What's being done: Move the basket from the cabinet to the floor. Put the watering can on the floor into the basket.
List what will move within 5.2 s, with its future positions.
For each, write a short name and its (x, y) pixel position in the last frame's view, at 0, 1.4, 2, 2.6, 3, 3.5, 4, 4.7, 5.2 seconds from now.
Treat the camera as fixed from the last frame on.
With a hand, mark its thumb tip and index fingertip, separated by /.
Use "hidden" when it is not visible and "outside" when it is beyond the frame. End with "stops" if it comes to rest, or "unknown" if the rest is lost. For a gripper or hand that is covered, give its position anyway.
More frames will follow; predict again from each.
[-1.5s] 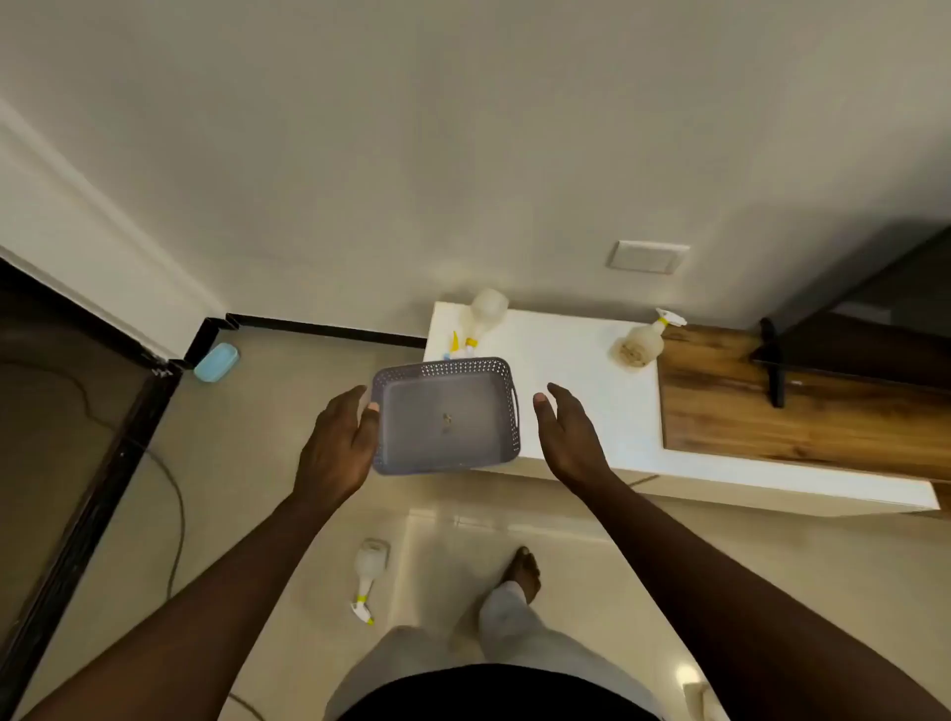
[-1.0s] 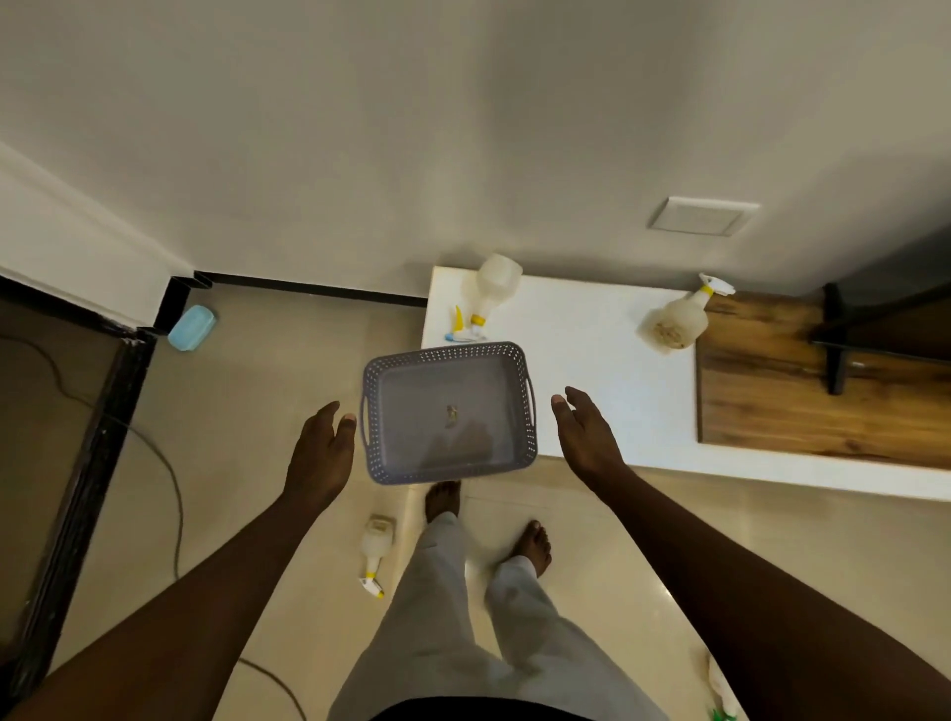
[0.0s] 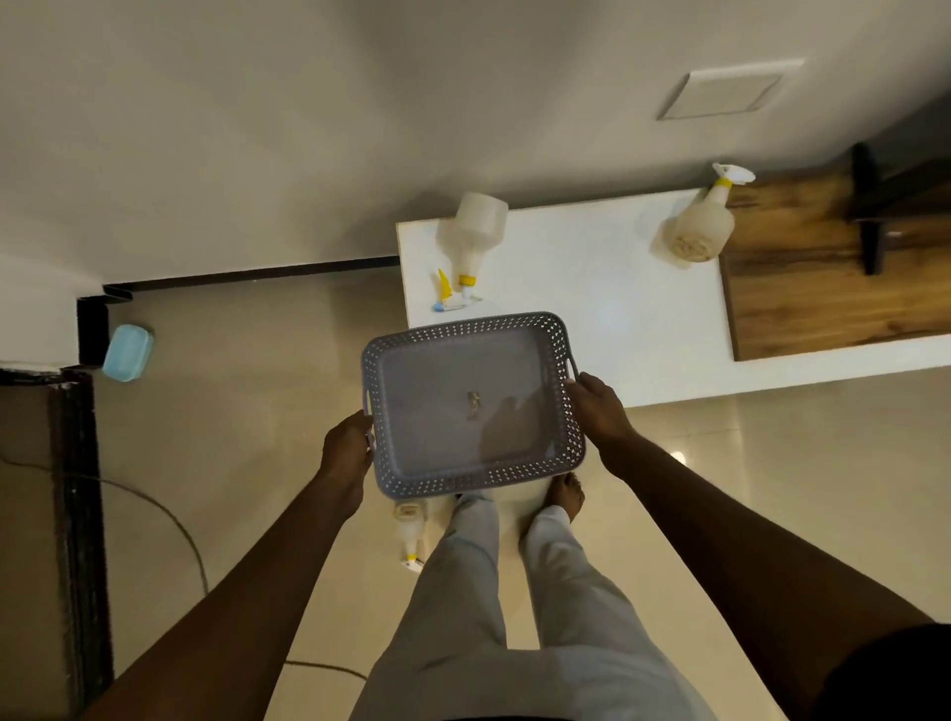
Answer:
grey plastic basket: (473, 404) (796, 605) (711, 561) (683, 547) stops
spray bottle with green collar and trigger: (759, 559) (759, 559) (759, 559) (759, 559) (759, 559) (772, 566) (716, 544) (687, 503) (688, 499)
left hand: (370, 423)/(383, 420) (814, 549)/(814, 563) (720, 513)/(714, 519) (694, 505)/(693, 511) (764, 523)/(772, 507) (781, 569)/(791, 556) (714, 544)/(728, 531) (693, 516)/(699, 509) (689, 546)/(680, 537)
right hand: (569, 385)/(560, 399) outside/(850, 714) (738, 638)/(731, 633) (703, 613)/(698, 610) (763, 606)/(761, 603) (787, 570)/(779, 567) (725, 551)/(738, 561) (688, 518)/(714, 517) (677, 557)/(691, 556)

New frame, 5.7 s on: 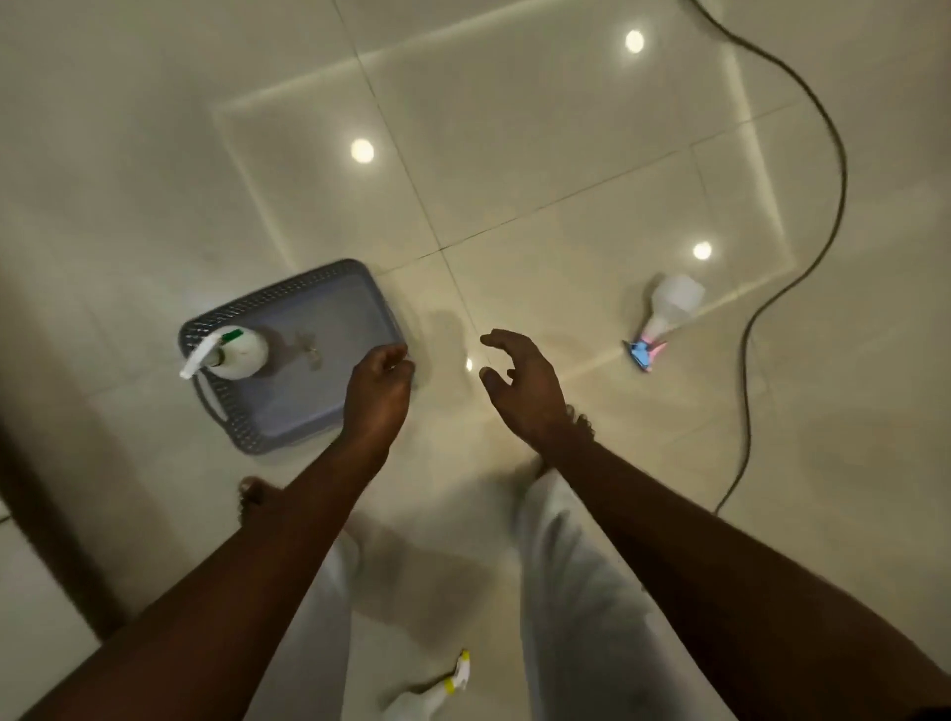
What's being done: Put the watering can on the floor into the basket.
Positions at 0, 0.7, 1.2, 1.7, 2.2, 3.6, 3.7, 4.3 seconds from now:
spray bottle with blue head and pink trigger: (669, 308) (669, 308) (667, 304) (585, 325) (363, 393) (266, 410) stops
left hand: (408, 358)/(406, 345) (668, 349)/(658, 347) (640, 326)/(626, 324) (543, 336)/(551, 330) (339, 421)/(341, 411) (229, 467)/(238, 454) (227, 490)/(236, 477) (310, 689)/(304, 667)
right hand: (487, 373)/(485, 341) (699, 331)/(702, 292) (666, 318)/(675, 272) (597, 320)/(592, 294) (364, 388)/(371, 368) (294, 434)/(299, 423) (296, 452)/(297, 448) (272, 648)/(270, 639)

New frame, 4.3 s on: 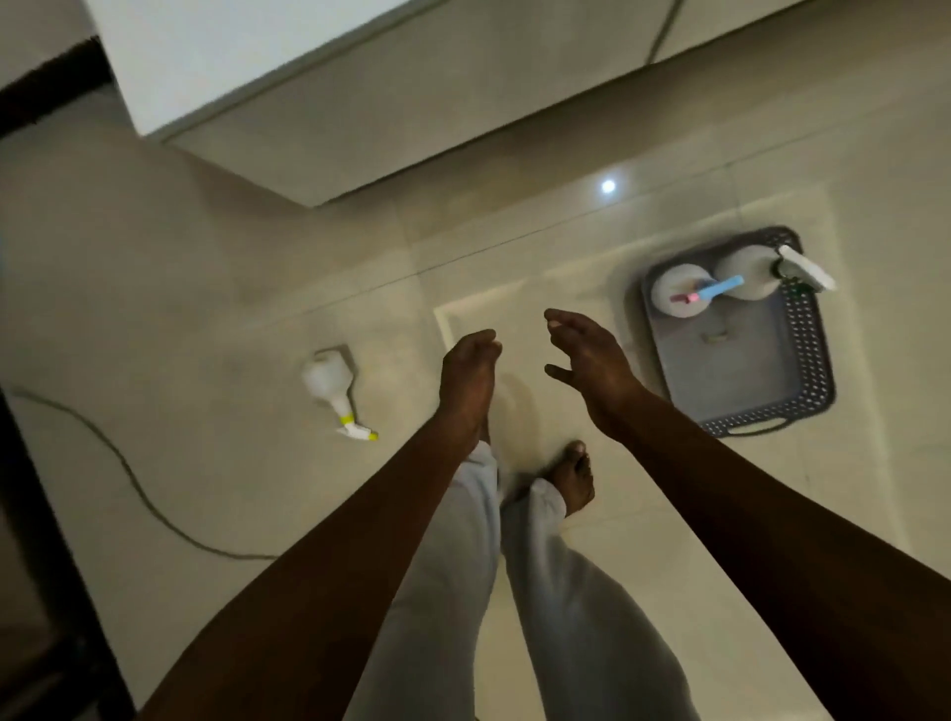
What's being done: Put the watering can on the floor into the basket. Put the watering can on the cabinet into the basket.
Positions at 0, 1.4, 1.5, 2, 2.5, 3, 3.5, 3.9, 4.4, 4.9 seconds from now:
white spray bottle with yellow nozzle: (333, 387) (356, 399) (359, 400) (498, 412) (686, 394) (706, 351) stops
left hand: (496, 352)/(500, 340) (305, 394)/(310, 387) (308, 398)/(320, 396) (460, 390)/(473, 414) (659, 379)/(659, 392) (698, 358)/(690, 347) (694, 359)/(683, 346) (689, 368)/(686, 351) (606, 387)/(607, 368) (237, 220)/(265, 198)
right hand: (553, 326)/(544, 316) (324, 392)/(345, 380) (332, 395)/(353, 389) (492, 397)/(495, 407) (698, 369)/(696, 385) (708, 321)/(700, 347) (702, 322)/(694, 354) (715, 348)/(705, 372) (644, 397)/(618, 409) (440, 282)/(429, 279)

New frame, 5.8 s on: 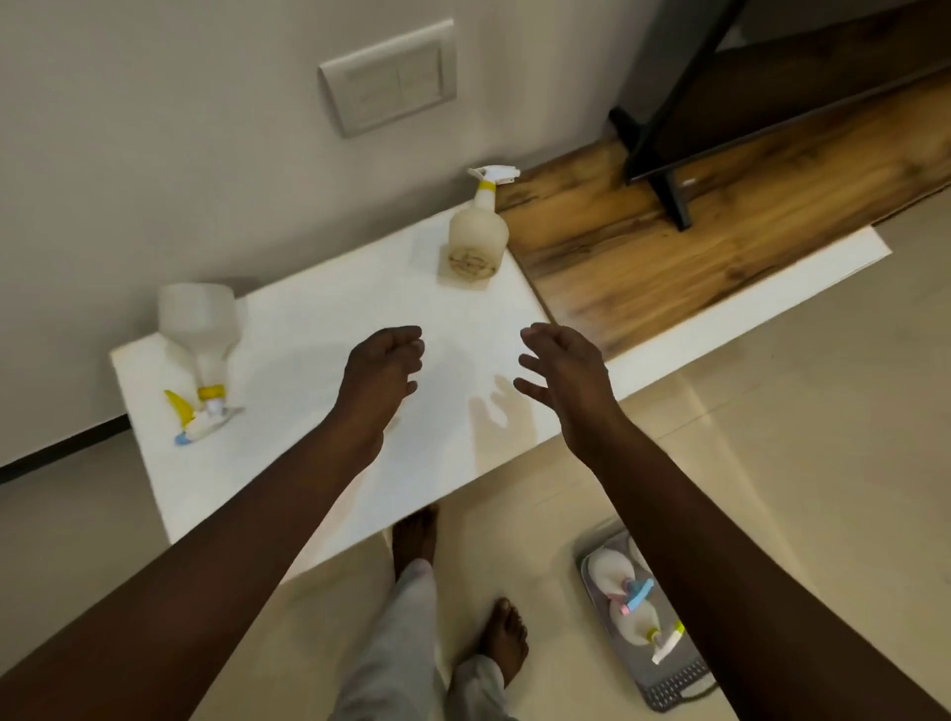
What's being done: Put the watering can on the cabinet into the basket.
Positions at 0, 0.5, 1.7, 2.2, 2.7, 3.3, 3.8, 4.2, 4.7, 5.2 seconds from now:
yellowish spray bottle with white head: (478, 235) (478, 238) (800, 600) (768, 681) (701, 620) (689, 601) (696, 608) (690, 602) stops
left hand: (419, 352)/(427, 337) (454, 213)/(436, 210) (787, 641)/(793, 572) (759, 680)/(789, 676) (709, 616)/(704, 612) (704, 589)/(699, 598) (713, 594)/(701, 600) (749, 637)/(740, 650) (676, 518)/(666, 513) (371, 434)/(382, 427)
right hand: (524, 335)/(526, 333) (495, 216)/(511, 223) (811, 672)/(834, 638) (767, 720)/(793, 696) (696, 644)/(721, 619) (674, 612)/(693, 595) (681, 619)/(696, 607) (711, 682)/(712, 668) (699, 554)/(694, 536) (470, 424)/(469, 408)

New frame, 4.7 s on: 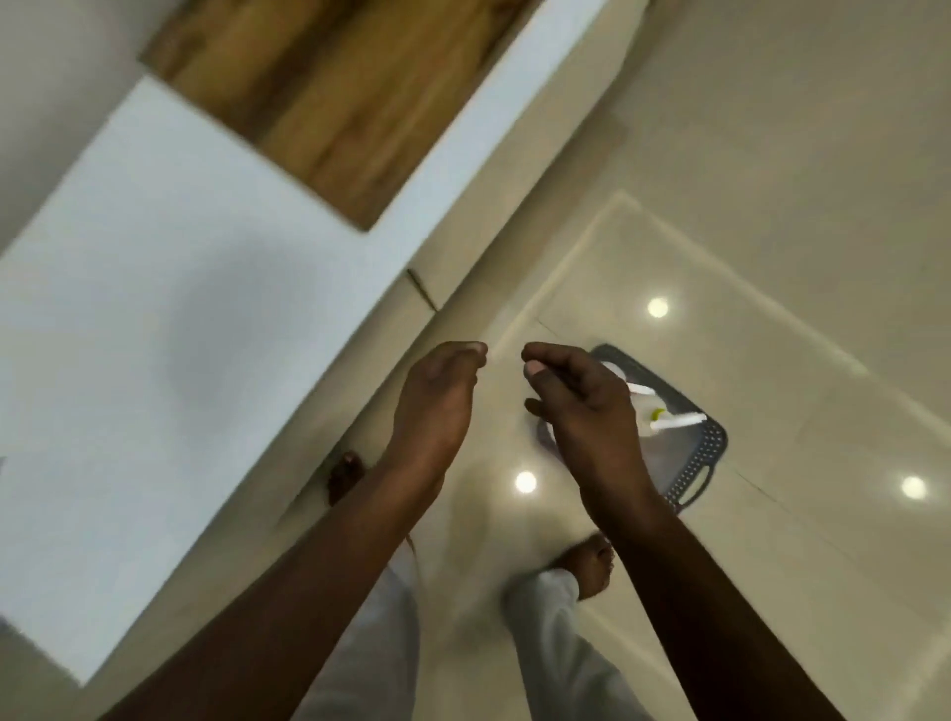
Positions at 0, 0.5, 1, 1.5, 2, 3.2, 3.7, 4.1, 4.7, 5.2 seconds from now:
spray bottle with yellow trigger and blue nozzle: hidden outside outside outside (11, 323) (761, 486) (692, 460) (679, 447) (685, 441) (685, 441)
left hand: (480, 340)/(493, 340) (31, 423)/(78, 406) outside outside outside (769, 489)/(745, 477) (691, 462)/(683, 468) (675, 447)/(669, 459) (700, 494)/(709, 504) (809, 504)/(825, 514)
right hand: (538, 367)/(532, 350) (170, 351)/(163, 332) outside outside outside (800, 475)/(799, 459) (710, 450)/(712, 450) (693, 437)/(694, 436) (744, 457)/(743, 457) (843, 509)/(811, 496)

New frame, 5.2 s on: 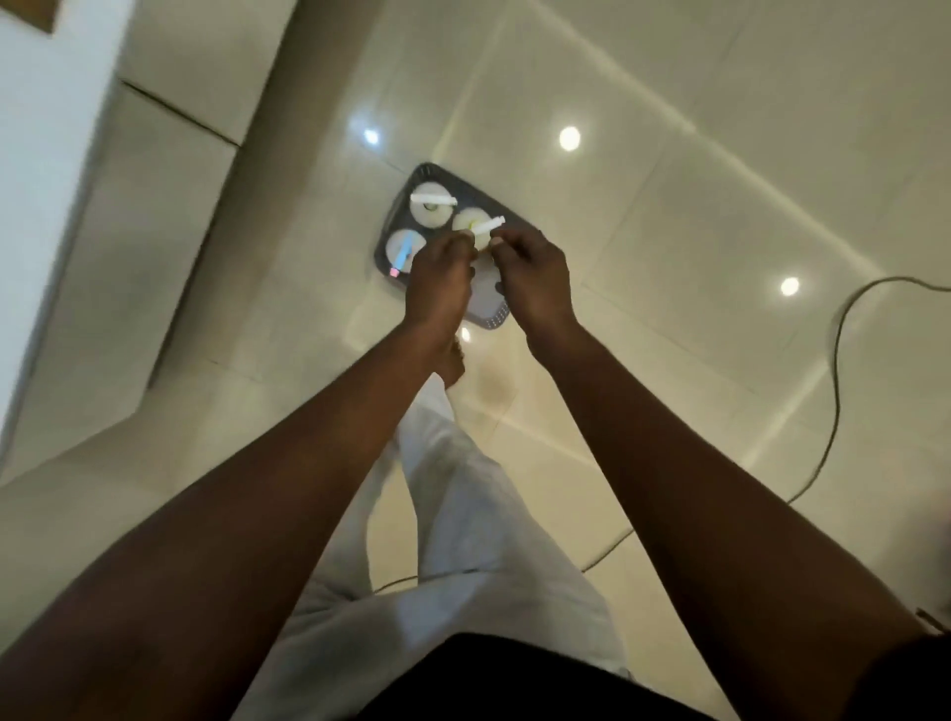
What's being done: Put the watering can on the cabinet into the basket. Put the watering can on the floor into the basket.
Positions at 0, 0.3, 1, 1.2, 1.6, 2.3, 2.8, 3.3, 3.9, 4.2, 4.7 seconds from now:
spray bottle with pink head and blue trigger: hidden hidden hidden (452, 679) (452, 679) (452, 679) (452, 679) (452, 679) (449, 680) outside outside
left hand: (470, 245)/(487, 253) (328, 277)/(355, 276) outside outside outside outside outside outside (452, 713)/(448, 704) outside outside
right hand: (500, 247)/(485, 243) (417, 288)/(408, 273) outside outside outside outside outside outside (443, 700)/(447, 684) outside outside

